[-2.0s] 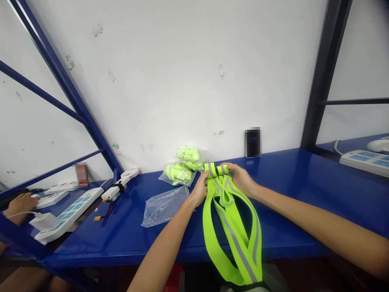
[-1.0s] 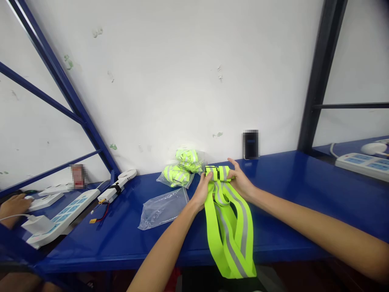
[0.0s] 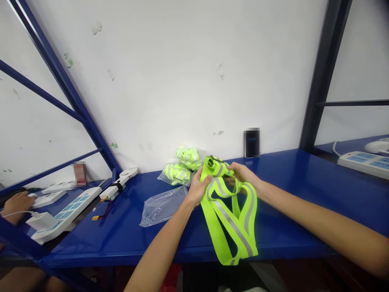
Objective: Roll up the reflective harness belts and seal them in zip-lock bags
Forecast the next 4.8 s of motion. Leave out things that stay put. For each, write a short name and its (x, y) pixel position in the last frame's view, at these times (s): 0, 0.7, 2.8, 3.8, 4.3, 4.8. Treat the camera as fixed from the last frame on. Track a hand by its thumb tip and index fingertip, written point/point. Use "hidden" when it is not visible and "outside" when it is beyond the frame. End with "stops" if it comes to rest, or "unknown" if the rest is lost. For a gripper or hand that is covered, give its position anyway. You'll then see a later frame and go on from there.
neon reflective harness belt: (227, 206) (219, 207) (221, 197) (218, 193) stops
right hand: (227, 169)/(226, 171) (224, 176)/(220, 163) (225, 179)/(219, 167) (219, 175)/(220, 174) (218, 178)/(215, 167) unknown

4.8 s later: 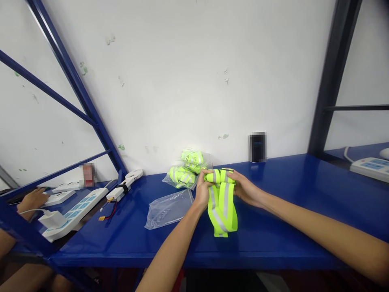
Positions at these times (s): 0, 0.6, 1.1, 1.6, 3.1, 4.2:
neon reflective harness belt: (222, 199) (224, 194) (226, 185) (227, 184) (229, 179) (224, 194)
left hand: (213, 184)/(210, 174) (218, 185)/(209, 167) (222, 177)/(216, 166) (219, 185)/(210, 169) (228, 188)/(228, 183) (215, 173)/(214, 183)

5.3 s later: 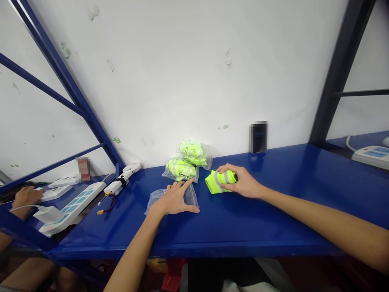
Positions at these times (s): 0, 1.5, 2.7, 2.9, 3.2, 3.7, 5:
neon reflective harness belt: (220, 181) (225, 179) (213, 180) (212, 180) (211, 174) (211, 179) (204, 191)
clear zip-lock bag: (172, 200) (196, 180) (192, 182) (191, 182) (192, 181) (192, 182) (210, 188)
left hand: (200, 210)/(194, 178) (229, 195)/(225, 165) (218, 190)/(217, 168) (217, 188)/(216, 167) (217, 182)/(213, 162) (216, 185)/(216, 167) (221, 162)/(224, 159)
right hand: (223, 185)/(221, 175) (225, 178)/(222, 168) (227, 195)/(214, 172) (223, 198)/(212, 170) (224, 193)/(212, 170) (226, 199)/(211, 179) (223, 177)/(222, 186)

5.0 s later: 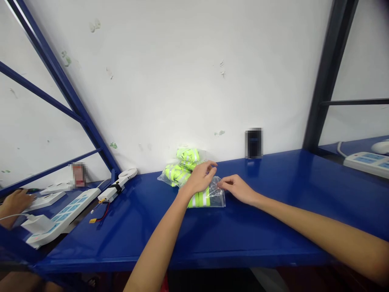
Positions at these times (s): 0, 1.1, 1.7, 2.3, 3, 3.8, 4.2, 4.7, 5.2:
left hand: (216, 169)/(220, 166) (213, 177)/(212, 180) (215, 176)/(216, 177) (216, 179)/(216, 182) (215, 180)/(215, 182) (212, 181)/(212, 173) (209, 177)/(208, 170) (211, 176)/(209, 169) (211, 173)/(213, 169)
right hand: (218, 184)/(218, 193) (217, 184)/(215, 187) (216, 189)/(217, 190) (216, 187)/(219, 191) (217, 185)/(218, 189) (216, 186)/(217, 192) (215, 185)/(218, 189) (217, 180)/(219, 187) (218, 180)/(221, 186)

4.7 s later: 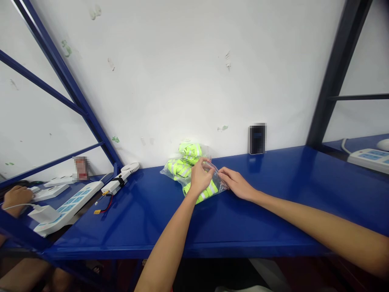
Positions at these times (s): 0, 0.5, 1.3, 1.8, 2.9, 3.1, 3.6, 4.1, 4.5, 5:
neon reflective harness belt: (202, 191) (206, 191) (207, 191) (205, 191) (203, 191) (203, 190) (203, 190) (197, 187) (209, 188) (212, 189)
clear zip-lock bag: (207, 186) (209, 185) (212, 186) (211, 185) (210, 186) (210, 186) (209, 185) (212, 179) (213, 184) (214, 186)
left hand: (213, 169)/(212, 163) (214, 166)/(216, 162) (211, 165)/(217, 155) (215, 168)/(225, 166) (219, 177)/(221, 176) (219, 177)/(221, 178) (217, 177)/(223, 176) (215, 175)/(218, 175) (206, 169)/(206, 168) (212, 170)/(210, 173)
right hand: (219, 173)/(221, 180) (220, 173)/(224, 179) (223, 173)/(224, 182) (222, 176)/(225, 183) (221, 175)/(224, 182) (220, 175)/(221, 182) (220, 177)/(222, 182) (221, 172)/(222, 173) (220, 183)/(219, 183) (221, 190)/(215, 185)

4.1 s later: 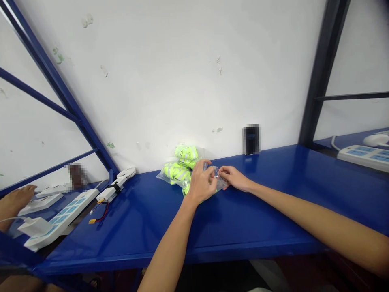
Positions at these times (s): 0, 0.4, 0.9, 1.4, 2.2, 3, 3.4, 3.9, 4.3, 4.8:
neon reflective harness belt: (193, 191) (205, 191) (209, 192) (214, 192) (206, 184) (221, 156) (219, 162) (222, 161) stops
clear zip-lock bag: (207, 182) (209, 187) (210, 189) (211, 190) (197, 205) (144, 201) (130, 198) stops
left hand: (211, 178)/(214, 177) (202, 173)/(202, 171) (208, 173)/(206, 176) (214, 174)/(212, 176) (192, 192)/(187, 199) (140, 190)/(137, 180) (162, 208)/(161, 197) (171, 197)/(176, 182) (194, 183)/(192, 171) (186, 176)/(187, 169)
right hand: (217, 175)/(218, 175) (216, 186)/(215, 186) (217, 193)/(212, 188) (215, 194)/(212, 189) (212, 180)/(208, 177) (223, 157)/(231, 148) (228, 169)/(217, 153) (226, 172)/(220, 169) (214, 171)/(208, 168) (208, 190)/(204, 194)

